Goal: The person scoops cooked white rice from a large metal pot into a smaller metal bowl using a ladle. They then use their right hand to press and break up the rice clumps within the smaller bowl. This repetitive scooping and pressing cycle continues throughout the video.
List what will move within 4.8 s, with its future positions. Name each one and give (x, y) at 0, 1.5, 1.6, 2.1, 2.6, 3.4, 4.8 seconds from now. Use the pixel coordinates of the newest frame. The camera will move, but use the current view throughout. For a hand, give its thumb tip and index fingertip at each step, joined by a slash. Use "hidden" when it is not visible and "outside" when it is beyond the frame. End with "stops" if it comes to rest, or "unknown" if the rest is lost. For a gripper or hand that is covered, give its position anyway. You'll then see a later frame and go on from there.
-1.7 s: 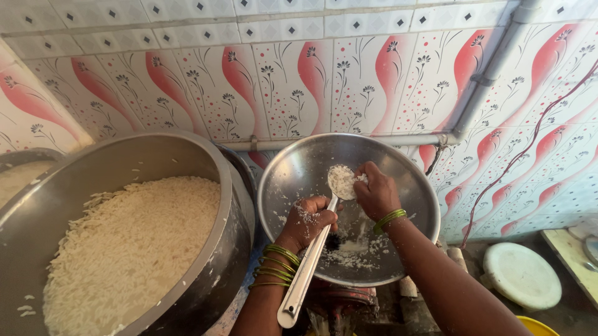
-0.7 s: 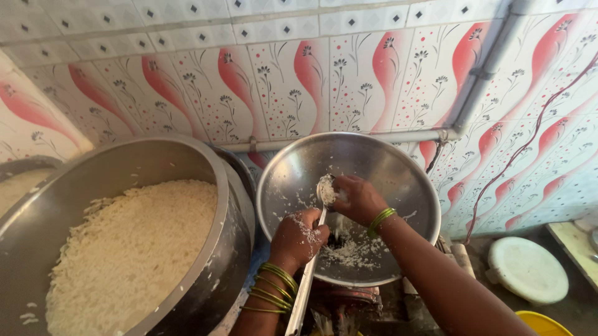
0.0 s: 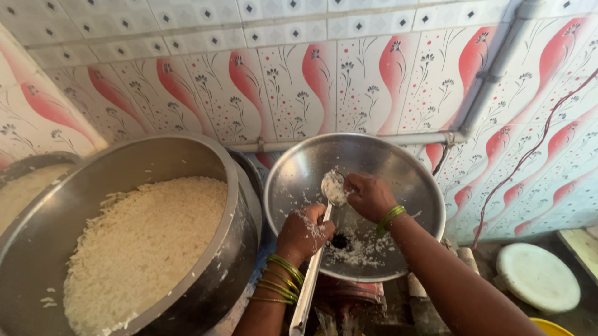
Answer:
steel ladle: (318, 250) (335, 180) (347, 185) (403, 185) (192, 173) (143, 261) (286, 192)
left hand: (330, 222)/(327, 221) (314, 202)/(314, 193) (310, 203)/(308, 197) (307, 204)/(304, 197) (319, 205)/(321, 197) (336, 202)/(339, 197) (315, 225)/(310, 226)
right hand: (354, 192)/(351, 189) (352, 204)/(345, 195) (364, 196)/(354, 190) (372, 200)/(378, 200) (214, 164)/(227, 163) (149, 272)/(166, 257) (334, 199)/(336, 196)

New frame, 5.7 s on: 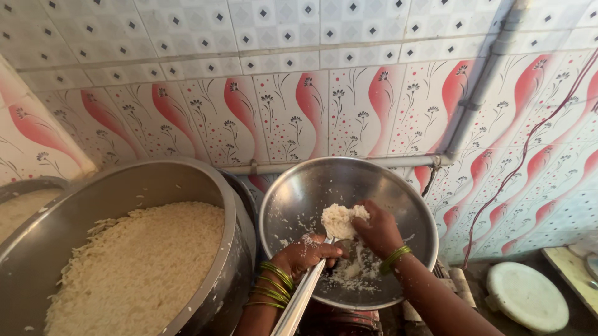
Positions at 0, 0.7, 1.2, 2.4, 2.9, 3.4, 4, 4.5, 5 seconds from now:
steel ladle: (313, 275) (312, 276) (310, 279) (310, 287) stops
left hand: (340, 250)/(342, 260) (337, 248)/(336, 255) (337, 248)/(337, 255) (341, 259)/(331, 267) (340, 250)/(337, 258) (340, 249)/(333, 256) (340, 251)/(331, 258) (344, 261)/(346, 263) (340, 256)/(332, 265)
right hand: (356, 220)/(359, 210) (353, 217)/(362, 221) (352, 218)/(359, 213) (349, 229)/(352, 217) (358, 223)/(356, 215) (356, 225)/(356, 218) (356, 227)/(355, 223) (340, 237)/(344, 222) (354, 231)/(351, 224)

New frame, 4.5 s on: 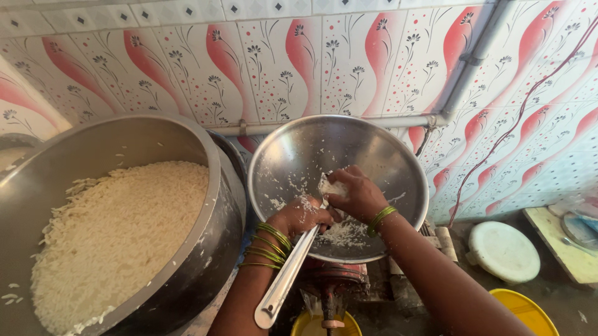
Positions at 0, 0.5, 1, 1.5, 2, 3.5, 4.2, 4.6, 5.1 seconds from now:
steel ladle: (300, 248) (298, 245) (300, 246) (301, 246) (306, 234) (337, 209) (280, 98) (137, 213) (110, 265)
left hand: (333, 221)/(335, 224) (328, 217)/(321, 226) (329, 216)/(321, 224) (331, 217)/(323, 224) (307, 186)/(317, 198) (296, 193)/(294, 188) (299, 195)/(296, 183) (331, 193)/(330, 192) (342, 193)/(339, 187)
right hand: (329, 197)/(333, 183) (343, 192)/(341, 184) (345, 190)/(344, 185) (332, 195)/(343, 189) (346, 204)/(341, 205) (339, 219)/(344, 212) (297, 106)/(298, 104) (123, 238)/(137, 236) (123, 268)/(132, 258)

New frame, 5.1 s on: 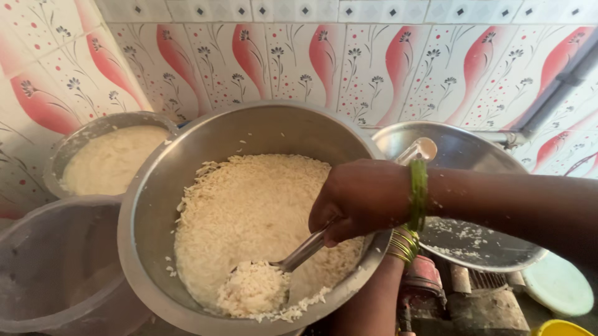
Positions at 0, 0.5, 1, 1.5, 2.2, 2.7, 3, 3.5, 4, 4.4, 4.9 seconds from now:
steel ladle: (313, 243) (361, 189) (459, 206) (409, 220) (422, 229) (429, 227) (427, 229) (430, 230) (442, 228) (429, 227) (429, 233)
left hand: (430, 202)/(424, 196) (417, 198)/(404, 183) (443, 182)/(437, 195) (422, 192)/(425, 192) (445, 206)/(449, 204) (454, 204)/(456, 201) (453, 206)/(453, 205) (454, 206)/(454, 204) (462, 216)/(462, 215) (449, 216)/(444, 220) (450, 206)/(451, 205)
right hand: (332, 245)/(330, 238) (386, 190)/(376, 197) (472, 187)/(445, 199) (451, 168)/(450, 173) (467, 171)/(460, 166) (469, 168)/(469, 161) (463, 176)/(467, 163) (477, 175)/(469, 175) (461, 191)/(466, 167) (468, 187)/(467, 178) (478, 183)/(468, 182)

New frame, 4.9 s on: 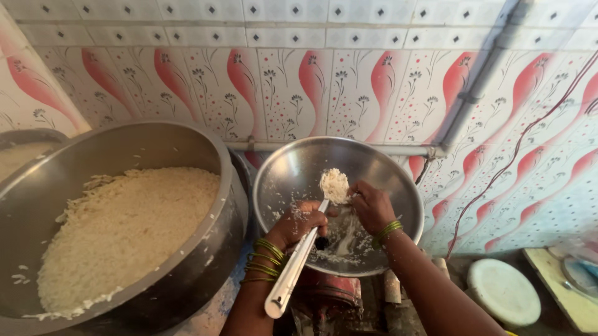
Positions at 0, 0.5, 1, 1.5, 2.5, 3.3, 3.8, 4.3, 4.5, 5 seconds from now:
steel ladle: (306, 243) (313, 250) (317, 241) (314, 251) (312, 247) (393, 213) (389, 200) (386, 172) (300, 103) (156, 236)
left hand: (324, 217)/(333, 216) (332, 229)/(337, 230) (330, 228)/(334, 235) (332, 231)/(330, 238) (327, 217)/(332, 219) (305, 210)/(302, 206) (289, 202)/(264, 167) (286, 200)/(272, 174) (286, 199)/(278, 179) (317, 219)/(309, 195)
right hand: (358, 195)/(352, 194) (339, 207)/(342, 190) (357, 200)/(354, 193) (344, 205)/(343, 196) (356, 202)/(359, 200) (363, 221)/(356, 217) (372, 221)/(375, 214) (355, 178)/(347, 176) (293, 110)/(296, 110) (144, 260)/(149, 258)

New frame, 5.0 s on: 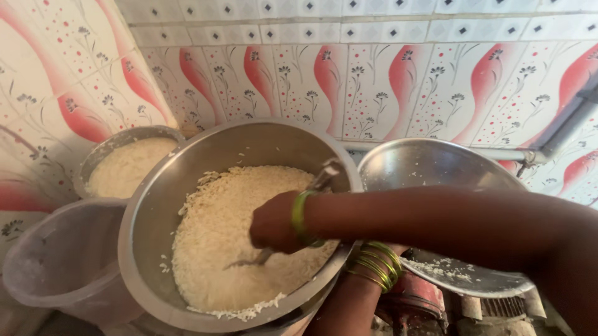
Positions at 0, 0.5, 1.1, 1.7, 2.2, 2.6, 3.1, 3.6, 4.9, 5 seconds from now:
steel ladle: (285, 224) (304, 235) (439, 175) (416, 242) (408, 244) (407, 244) (407, 246) (405, 247) (410, 251) (410, 250)
left hand: (423, 219)/(412, 193) (423, 221)/(410, 221) (419, 217)/(419, 209) (429, 210)/(436, 214) (430, 217)/(432, 226) (430, 213)/(437, 222) (432, 216)/(439, 224) (430, 221)/(435, 227) (437, 226)/(437, 234) (437, 225)/(436, 233)
right hand: (276, 247)/(279, 246) (306, 240)/(304, 241) (440, 173)/(422, 172) (452, 195)/(450, 212) (462, 197)/(459, 190) (474, 196)/(467, 190) (468, 196)/(462, 192) (460, 199)/(464, 185) (450, 208)/(460, 187) (453, 207)/(459, 192)

